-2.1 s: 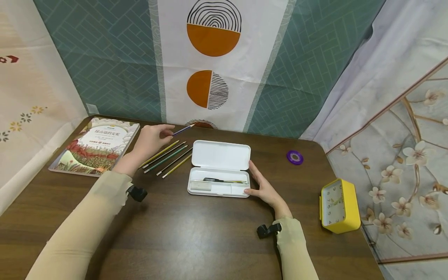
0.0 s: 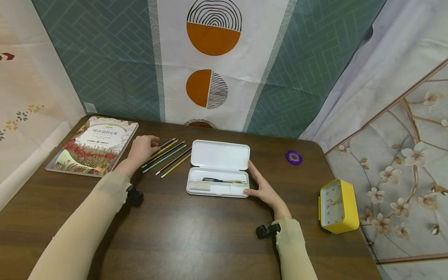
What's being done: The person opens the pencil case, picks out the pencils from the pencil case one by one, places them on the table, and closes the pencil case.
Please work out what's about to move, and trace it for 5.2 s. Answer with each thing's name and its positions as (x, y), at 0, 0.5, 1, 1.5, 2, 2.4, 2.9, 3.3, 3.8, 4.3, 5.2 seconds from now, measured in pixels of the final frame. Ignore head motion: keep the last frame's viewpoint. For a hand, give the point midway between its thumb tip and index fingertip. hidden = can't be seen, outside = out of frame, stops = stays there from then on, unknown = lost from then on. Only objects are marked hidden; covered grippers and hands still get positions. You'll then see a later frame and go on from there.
left hand: (157, 143) (179, 135) (210, 151) (226, 167) (232, 173) (233, 175) stops

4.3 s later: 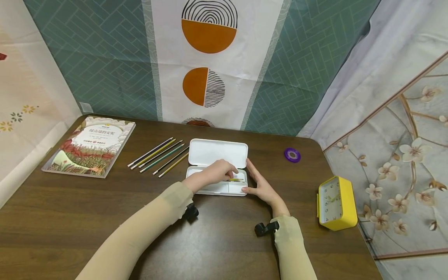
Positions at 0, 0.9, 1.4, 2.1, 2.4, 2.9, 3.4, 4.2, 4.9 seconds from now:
yellow pencil: (225, 180) (225, 180) (225, 180) (225, 180) (223, 180) (223, 179) (223, 171) (195, 138) (156, 133)
left hand: (232, 176) (232, 176) (230, 173) (230, 176) (229, 177) (229, 176) (232, 168) (199, 131) (159, 125)

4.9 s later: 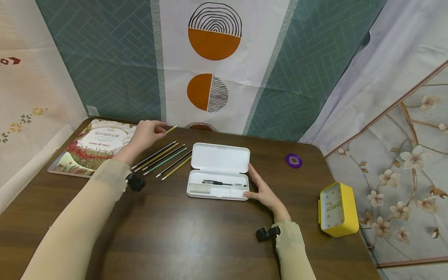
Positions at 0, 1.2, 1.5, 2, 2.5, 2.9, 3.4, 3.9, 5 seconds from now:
yellow pencil: (160, 136) (155, 147) (155, 149) (154, 150) (149, 153) stops
left hand: (163, 129) (159, 139) (158, 140) (158, 142) (167, 134) (186, 134) (195, 144) (195, 147) (194, 152)

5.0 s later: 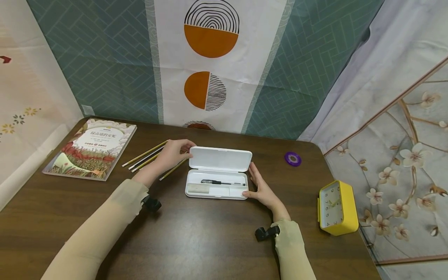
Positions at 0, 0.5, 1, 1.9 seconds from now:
white pencil case: (218, 173) (218, 180) stops
left hand: (191, 151) (191, 167) (192, 172) (193, 179)

